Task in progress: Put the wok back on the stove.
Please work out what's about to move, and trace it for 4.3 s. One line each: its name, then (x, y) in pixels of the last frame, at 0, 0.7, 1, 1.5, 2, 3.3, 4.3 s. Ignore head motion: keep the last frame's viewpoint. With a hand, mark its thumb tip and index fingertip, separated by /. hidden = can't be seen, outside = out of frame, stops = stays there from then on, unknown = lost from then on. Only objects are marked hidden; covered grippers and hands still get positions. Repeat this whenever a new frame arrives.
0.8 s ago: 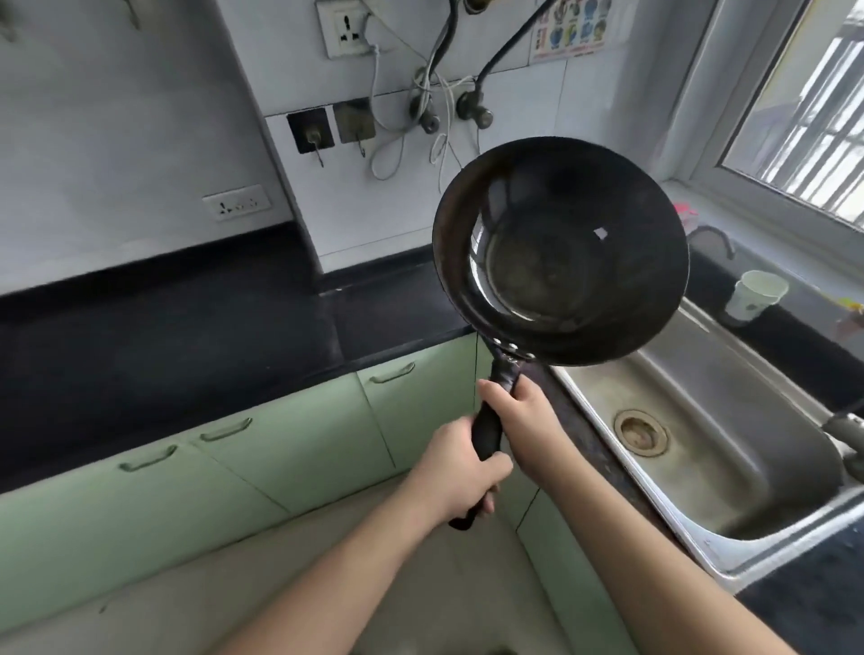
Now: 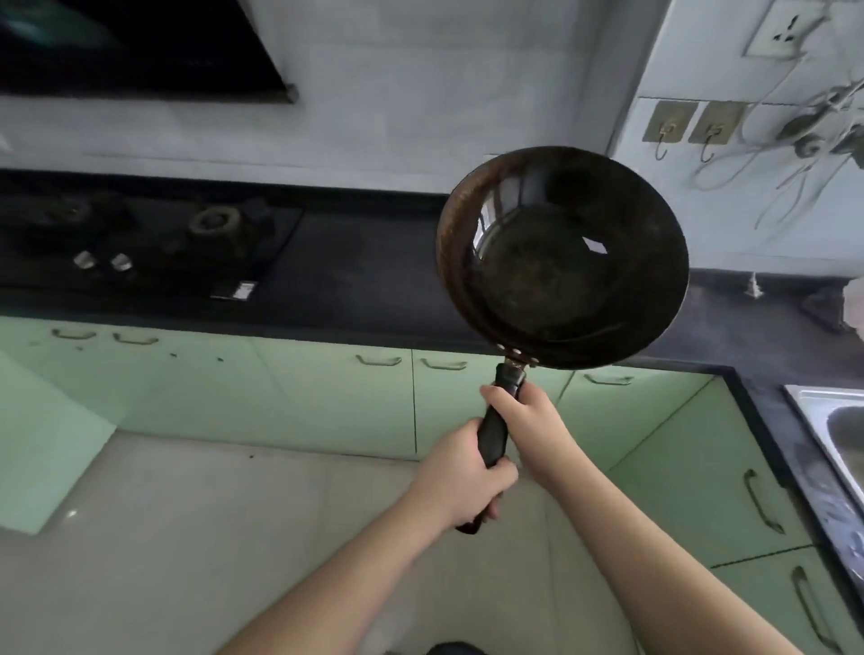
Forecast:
dark wok with black handle: (560, 259) (346, 233) (331, 216) (312, 213) (293, 210) (301, 203) (293, 203)
left hand: (502, 462)/(495, 457) (319, 393)/(315, 391) (312, 337)/(312, 333) (295, 299)/(298, 298) (275, 288)/(276, 291) (288, 291)/(290, 290) (264, 284)/(271, 290)
right hand: (483, 387)/(498, 403) (301, 344)/(316, 357) (297, 304)/(308, 319) (284, 285)/(293, 294) (271, 275)/(275, 282) (287, 273)/(298, 279) (287, 269)/(302, 276)

